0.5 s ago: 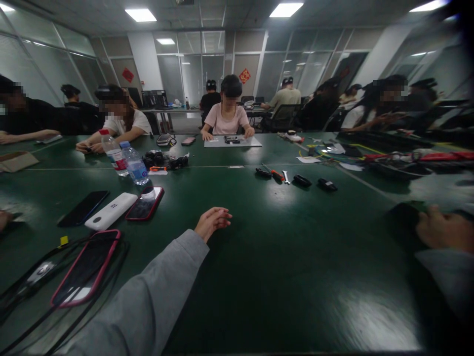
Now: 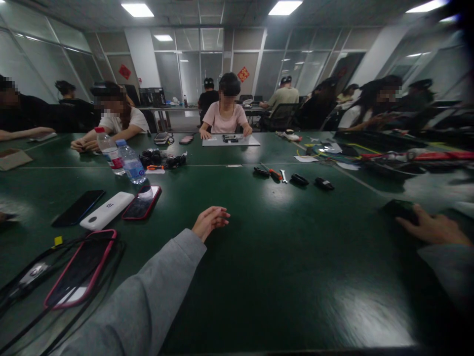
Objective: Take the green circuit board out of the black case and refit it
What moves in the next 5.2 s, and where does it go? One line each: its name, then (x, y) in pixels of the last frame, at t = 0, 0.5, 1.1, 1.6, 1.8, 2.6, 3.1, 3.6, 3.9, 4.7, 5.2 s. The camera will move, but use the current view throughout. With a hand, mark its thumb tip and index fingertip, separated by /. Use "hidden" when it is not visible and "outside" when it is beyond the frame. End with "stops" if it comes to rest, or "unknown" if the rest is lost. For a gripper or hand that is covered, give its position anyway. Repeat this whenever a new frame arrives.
green circuit board: hidden (329, 201) (214, 211) (220, 211) stops
black case: hidden (325, 205) (217, 218) (224, 215) (224, 214) (225, 218) (226, 218) (222, 216) stops
left hand: (221, 209)/(225, 211) (219, 208)/(223, 207) (215, 206)/(208, 198) (216, 208)/(208, 198) (217, 208)/(209, 197) (213, 205)/(209, 197) (212, 204)/(209, 196) (212, 204)/(208, 196) (215, 206)/(209, 197) (220, 210)/(211, 199) (224, 216)/(215, 198)

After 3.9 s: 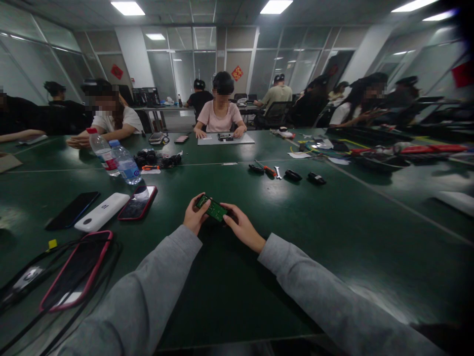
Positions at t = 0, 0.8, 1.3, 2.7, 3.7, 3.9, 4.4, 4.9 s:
black case: (216, 213) (216, 211) (219, 212) (220, 208) (215, 214) (217, 212) (224, 203) (238, 200)
left hand: (210, 203)/(204, 194) (215, 207)/(206, 196) (219, 212)/(210, 195) (218, 208)/(218, 202) (207, 200)/(222, 204) (206, 200)/(220, 203) stops
right hand: (226, 217)/(221, 205) (227, 215)/(224, 205) (226, 215)/(223, 205) (225, 216)/(228, 195) (220, 222)/(221, 205) (222, 219)/(224, 202) (230, 210)/(233, 196) (245, 196)/(239, 197)

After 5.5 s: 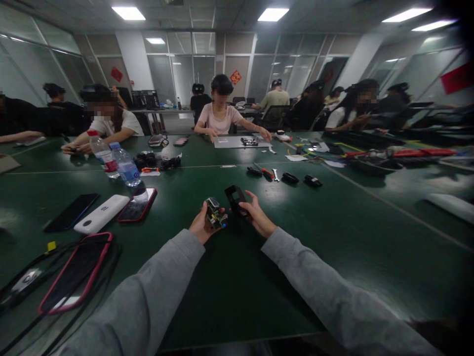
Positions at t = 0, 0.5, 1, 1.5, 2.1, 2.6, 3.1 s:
green circuit board: (216, 214) (216, 214) (216, 214) (220, 213) (225, 208) (238, 198) (238, 196)
left hand: (207, 203)/(216, 205) (206, 202)/(216, 204) (207, 203)/(216, 205) (207, 203)/(217, 205) (204, 200)/(221, 200) (207, 201)/(220, 200) (201, 199)/(209, 197)
right hand: (242, 202)/(246, 192) (239, 204)/(235, 199) (242, 202)/(238, 201) (223, 221)/(219, 209) (229, 219)/(226, 199) (238, 204)/(241, 187) (239, 200)/(239, 185)

